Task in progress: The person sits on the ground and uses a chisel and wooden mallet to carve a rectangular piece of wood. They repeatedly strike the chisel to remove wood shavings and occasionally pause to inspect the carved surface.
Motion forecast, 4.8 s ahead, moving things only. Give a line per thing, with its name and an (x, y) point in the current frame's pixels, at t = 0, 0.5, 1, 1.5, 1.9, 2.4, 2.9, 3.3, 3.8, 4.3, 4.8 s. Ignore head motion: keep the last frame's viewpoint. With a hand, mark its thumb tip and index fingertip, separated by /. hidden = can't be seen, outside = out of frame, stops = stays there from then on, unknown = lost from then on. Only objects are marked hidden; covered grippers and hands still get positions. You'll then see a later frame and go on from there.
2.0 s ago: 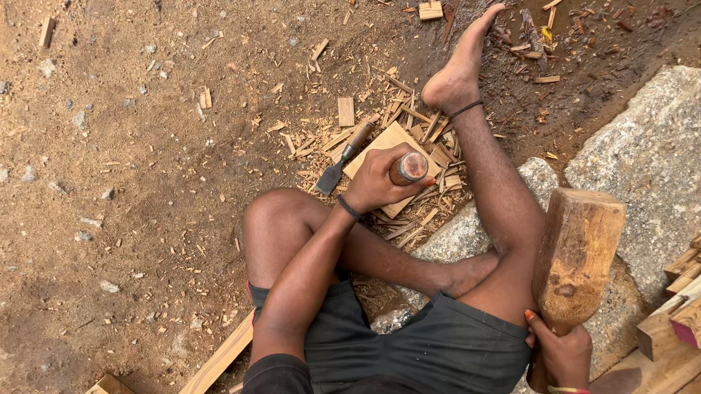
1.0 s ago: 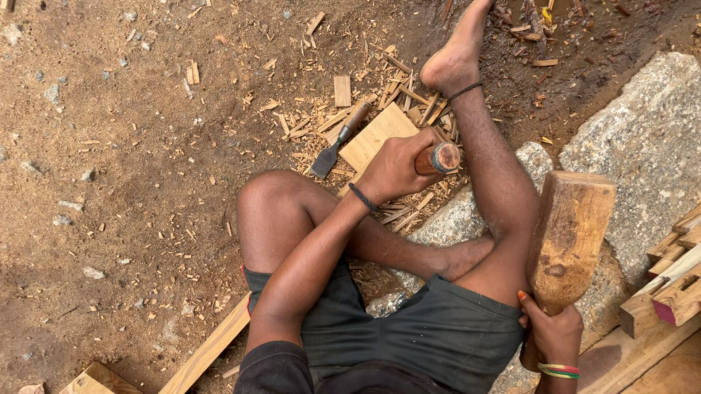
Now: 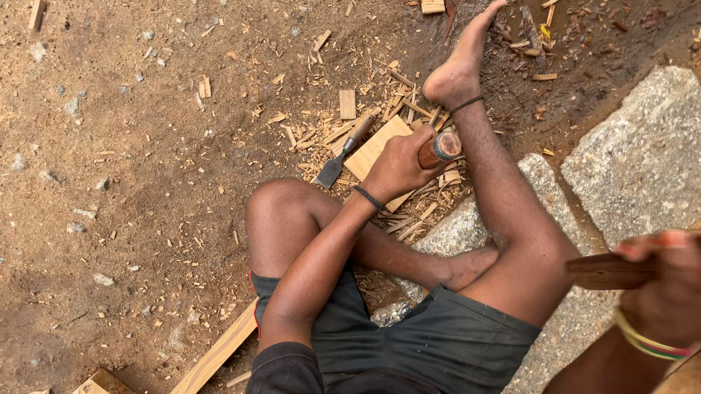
wooden mallet: (674, 274) outside (553, 149) (519, 173) (478, 193) (464, 200) (514, 187) (448, 188) (452, 189) (485, 201) (513, 178)
narrow chisel with green band: (433, 154) (412, 166) (411, 172) (408, 179) (403, 176) (398, 173) (392, 169) (357, 169) (359, 147) (374, 145) (405, 179)
left hand: (450, 164)/(436, 145) (444, 180)/(433, 160) (440, 179)/(428, 167) (436, 185)/(427, 173) (431, 194)/(422, 164) (415, 199)/(413, 170) (413, 170)/(405, 168) (359, 176)/(353, 161) (365, 156)/(365, 144) (392, 136)/(385, 138) (438, 182)/(429, 164)
right hand: (566, 237)/(616, 225) (621, 223)/(646, 220) (551, 219)/(598, 185) (539, 235)/(578, 224) (519, 240)/(550, 215) (503, 253)/(533, 224) (475, 234)/(480, 232) (444, 237)/(448, 233) (443, 236)/(445, 238) (459, 254)/(462, 258) (532, 245)/(581, 230)

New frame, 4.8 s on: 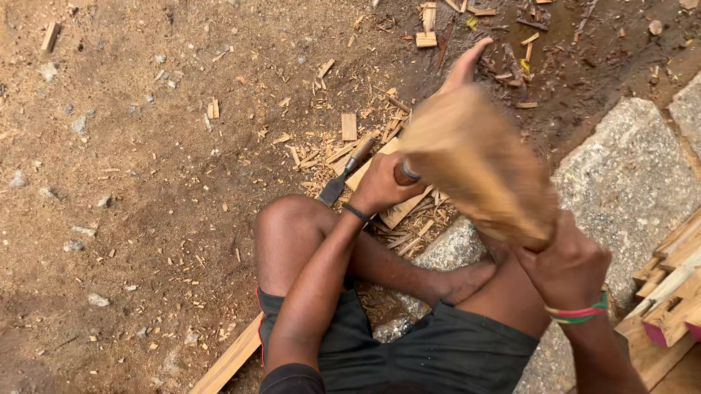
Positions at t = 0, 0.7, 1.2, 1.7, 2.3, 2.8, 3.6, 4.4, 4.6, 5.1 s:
wooden mallet: (493, 181) (546, 217) (583, 290) (590, 302) (595, 281) (616, 304) (578, 318) (573, 286) stops
narrow chisel with green band: (402, 175) (413, 199) (381, 138) (315, 133) (305, 133) stops
wide flat chisel: (346, 171) (346, 171) (346, 171) (346, 171) (355, 168) (415, 154) (411, 168) (410, 186) (409, 178) (420, 189)
left hand: (429, 182)/(421, 167) (432, 200)/(413, 192) (404, 130)/(382, 118) (349, 114)/(342, 98) (376, 164)/(368, 148) (440, 159)/(423, 128) (437, 175)/(427, 170) (429, 210)/(420, 197) (425, 201)/(420, 191) (431, 204)/(430, 190)
right hand: (511, 239)/(551, 223) (536, 262)/(588, 238) (537, 326)/(563, 334) (536, 341)/(534, 344) (540, 329)/(537, 335) (547, 332)/(544, 335) (537, 337)/(534, 347) (589, 321)/(594, 324) (568, 280)/(576, 278) (538, 188)/(545, 187)

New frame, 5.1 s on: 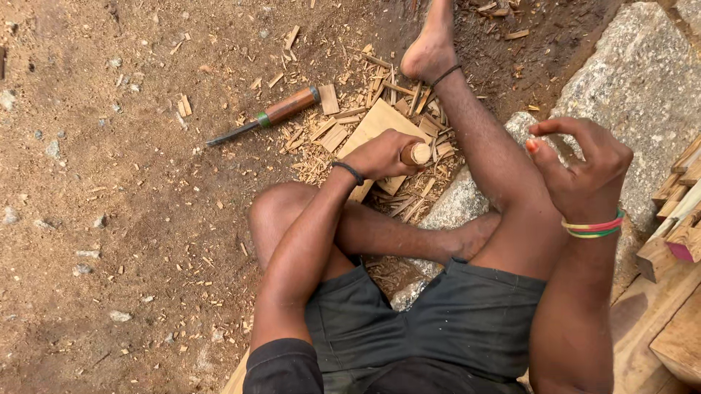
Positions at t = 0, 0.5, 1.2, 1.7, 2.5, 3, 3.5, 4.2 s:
wide flat chisel: (409, 156) hidden hidden (382, 147) (357, 120) (392, 137) (371, 124) (416, 121)
left hand: (422, 171)/(419, 156) (415, 175)/(415, 160) (392, 177)/(389, 169) (391, 164)/(391, 150) (374, 115)/(357, 116) (399, 134)/(386, 124) (389, 138)/(376, 129) (429, 146)/(421, 133)
right hand: (535, 136)/(542, 133) (371, 127)/(375, 130) (382, 144)/(379, 134) (393, 126)/(370, 122) (386, 166)/(366, 145) (380, 139)/(377, 131) (409, 132)/(413, 106) (456, 163)/(463, 145)

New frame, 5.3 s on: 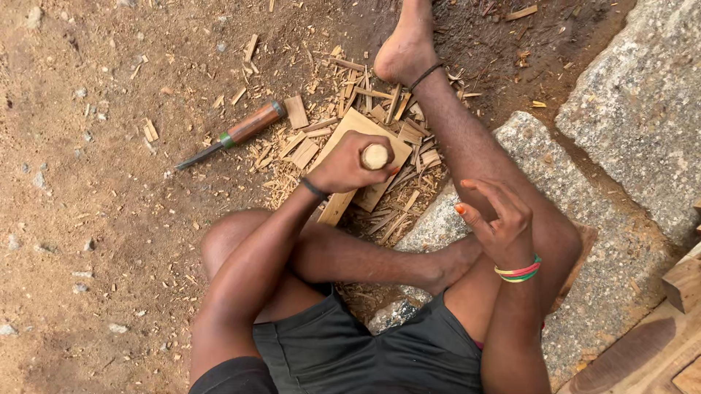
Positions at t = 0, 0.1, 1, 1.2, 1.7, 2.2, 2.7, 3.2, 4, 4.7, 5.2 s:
wide flat chisel: (371, 159) (373, 162) (381, 177) (389, 172) hidden hidden hidden hidden (357, 164) (373, 169) (373, 165)
left hand: (392, 173)/(385, 166) (396, 174)/(386, 165) (397, 190)/(403, 166) (398, 189)/(402, 170) (386, 187)/(391, 165) (387, 186)/(388, 158) (384, 182)/(386, 161) (381, 186)/(379, 170) (386, 176)/(374, 170) (399, 186)/(391, 168) (396, 180)/(388, 157)
right hand: (455, 205)/(468, 184) (453, 204)/(467, 183) (330, 129)/(335, 114) (367, 147)/(358, 129) (295, 142)/(324, 126) (299, 165)/(343, 161) (314, 148)/(346, 140) (312, 158)/(337, 142) (425, 211)/(399, 179) (455, 194)/(450, 133) (391, 210)/(406, 129)

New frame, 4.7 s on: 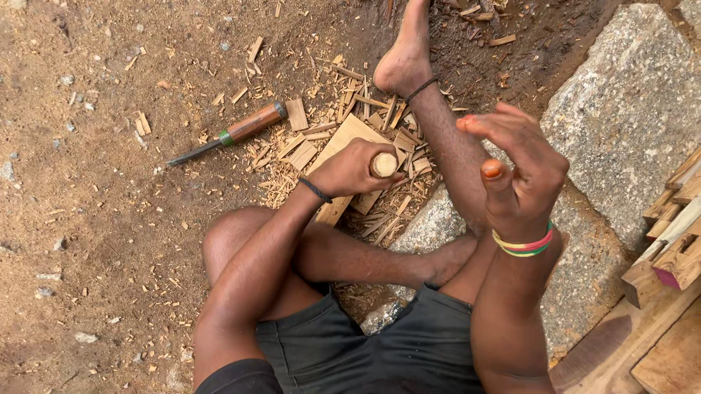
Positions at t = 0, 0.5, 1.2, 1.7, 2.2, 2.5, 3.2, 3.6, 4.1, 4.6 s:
wide flat chisel: (379, 167) (379, 164) (386, 159) (386, 167) (386, 174) (386, 178) (360, 157) (338, 140) (361, 126) (360, 150)
left hand: (403, 184)/(395, 168) (400, 178)/(393, 158) (406, 176)/(400, 157) (404, 198)/(407, 176) (397, 193)/(402, 174) (385, 193)/(388, 177) (375, 195)/(373, 188) (373, 150)/(360, 139) (372, 147)/(373, 100) (390, 173)/(367, 134)
right hand: (490, 168)/(473, 126) (449, 173)/(445, 116) (418, 186)/(408, 132) (337, 143)/(347, 128) (345, 145)/(353, 141) (400, 151)/(380, 140) (334, 147)/(343, 154) (425, 124)/(411, 124) (420, 146)/(427, 124) (528, 204)/(534, 199)

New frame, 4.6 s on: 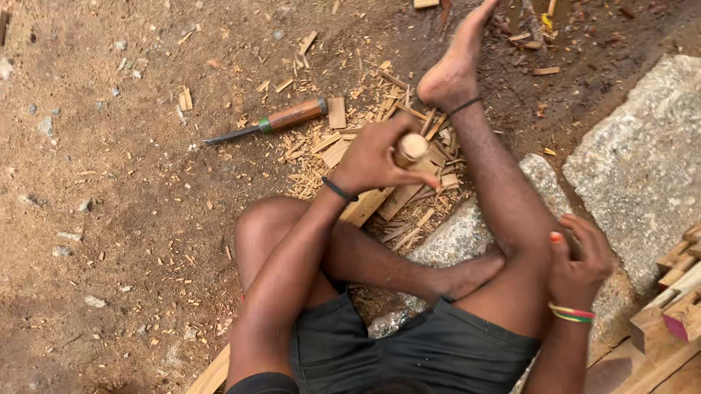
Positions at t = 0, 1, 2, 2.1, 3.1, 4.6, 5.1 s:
wooden mallet: hidden (585, 315) (585, 307) (582, 303) (582, 298) (578, 290) (616, 208)
wide flat chisel: (406, 153) (406, 178) (414, 171) (415, 172) (411, 176) (412, 167) (410, 169)
left hand: (433, 180)/(416, 139) (434, 181)/(420, 177) (437, 181)/(425, 174) (440, 182)/(425, 176) (439, 185)/(424, 178) (442, 175)/(426, 168) (441, 177)/(425, 171)
right hand: (557, 230)/(562, 226) (442, 37)/outside (535, 336)/(555, 331) (533, 333)/(552, 331) (539, 331)/(551, 330) (536, 325)/(569, 319) (541, 270)/(609, 251)

